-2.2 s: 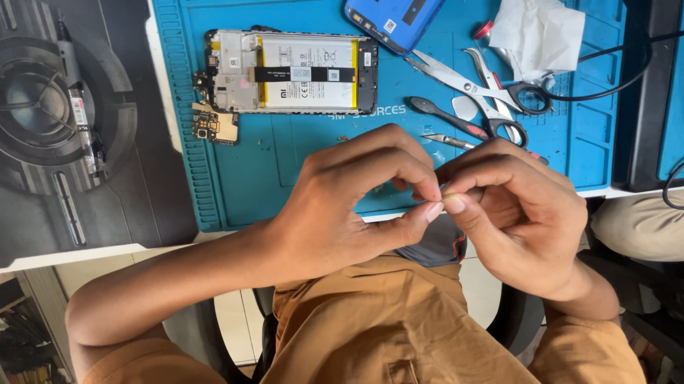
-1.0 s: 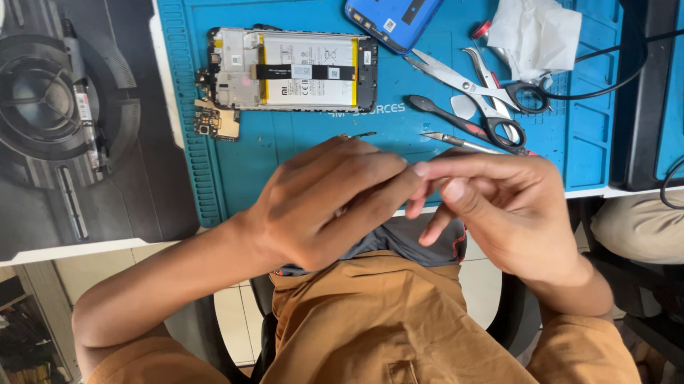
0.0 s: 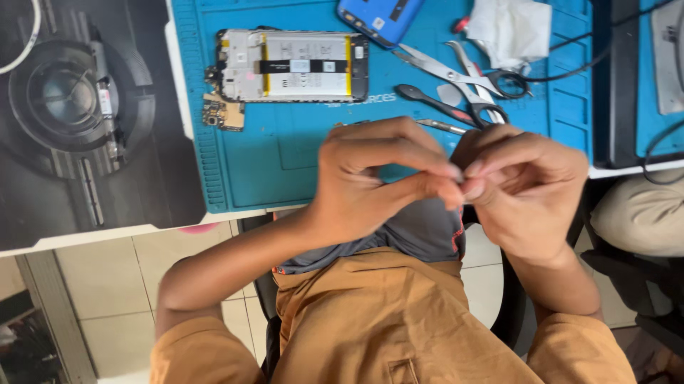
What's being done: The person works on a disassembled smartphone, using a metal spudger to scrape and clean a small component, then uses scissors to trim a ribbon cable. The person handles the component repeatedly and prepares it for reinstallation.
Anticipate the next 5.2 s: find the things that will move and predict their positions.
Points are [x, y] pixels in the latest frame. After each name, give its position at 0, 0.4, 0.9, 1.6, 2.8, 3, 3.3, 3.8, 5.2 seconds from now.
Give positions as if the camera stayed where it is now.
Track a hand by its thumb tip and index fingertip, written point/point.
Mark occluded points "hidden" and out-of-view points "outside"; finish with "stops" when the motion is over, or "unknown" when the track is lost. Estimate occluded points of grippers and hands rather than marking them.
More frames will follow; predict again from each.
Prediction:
small clear tape piece: hidden hidden hidden outside outside outside outside outside [412, 183]
left hand: [450, 187]/[447, 173] [593, 198]/[594, 200] [539, 107]/[538, 99] [529, 64]/[550, 47] outside outside [667, 124]/outside [653, 166]/outside [398, 190]/[393, 185]
right hand: [462, 181]/[474, 173] [583, 215]/[622, 177] outside outside outside outside outside outside [420, 185]/[420, 180]

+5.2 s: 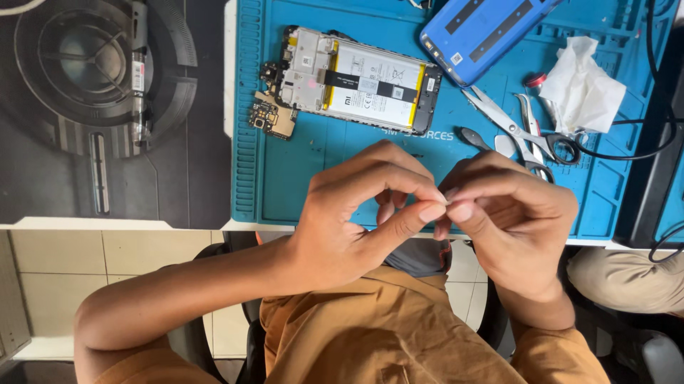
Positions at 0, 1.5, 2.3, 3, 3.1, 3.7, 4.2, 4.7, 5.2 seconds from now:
small black and gold flex cable: hidden hidden [430, 181] [432, 185] [432, 186] [424, 178] [398, 147] [381, 135] [415, 170]
small clear tape piece: [447, 202] [464, 163] [574, 135] [516, 133] [499, 124] [464, 111] [412, 132] [422, 151] [471, 111]
left hand: [434, 209]/[428, 202] [357, 179]/[410, 123] [415, 196]/[421, 135] [417, 193]/[425, 139] [418, 193]/[425, 141] [410, 190]/[419, 141] [385, 155]/[390, 117] [367, 142]/[367, 106] [403, 184]/[413, 146]
right hand: [453, 204]/[451, 197] [449, 202]/[471, 160] [520, 217]/[561, 150] [432, 207]/[518, 134] [429, 202]/[502, 129] [424, 186]/[467, 113] [430, 205]/[420, 133] [434, 202]/[433, 149] [441, 188]/[474, 113]

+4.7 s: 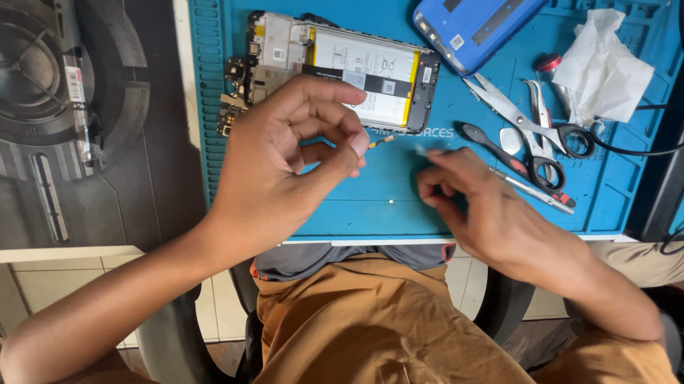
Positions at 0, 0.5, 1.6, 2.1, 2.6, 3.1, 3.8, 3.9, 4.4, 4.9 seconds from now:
small black and gold flex cable: [379, 142] [418, 179] [426, 183] [424, 179] [390, 152] [378, 147] [376, 152] [367, 149] [401, 169] [443, 168]
small clear tape piece: [423, 151] [481, 111] [489, 110] [496, 101] [422, 131] [389, 119] [438, 133] [460, 156] [581, 76] [655, 149]
left hand: [363, 146]/[363, 104] [402, 191]/[414, 147] [416, 186]/[420, 155] [410, 183]/[416, 144] [373, 164]/[375, 123] [362, 158]/[362, 121] [359, 161]/[360, 126] [348, 160]/[348, 122] [388, 180]/[389, 118] [423, 184]/[434, 161]
right hand: [434, 206]/[437, 153] [443, 193]/[487, 116] [441, 187]/[492, 117] [445, 183]/[507, 110] [425, 199]/[434, 134] [430, 194]/[403, 127] [429, 194]/[440, 136] [436, 192]/[447, 150] [493, 188]/[589, 102] [479, 200]/[625, 175]

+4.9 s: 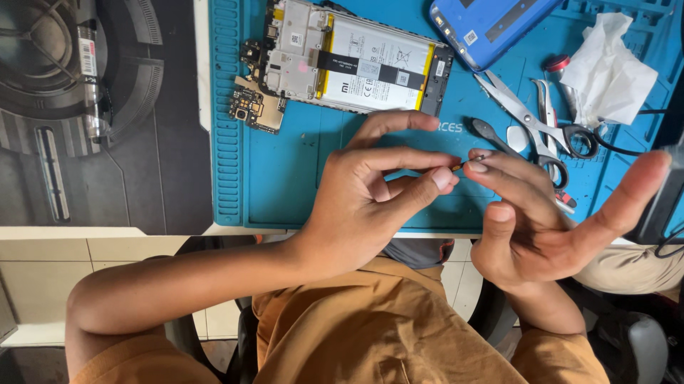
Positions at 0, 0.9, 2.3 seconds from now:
small black and gold flex cable: [462, 165] [486, 164] [484, 181]
small clear tape piece: [672, 157] [663, 260] [612, 89]
left hand: [443, 179]/[455, 158] [456, 186]/[471, 174] [461, 197]/[469, 184]
right hand: [492, 200]/[643, 180] [483, 224]/[508, 179] [498, 182]/[605, 115]

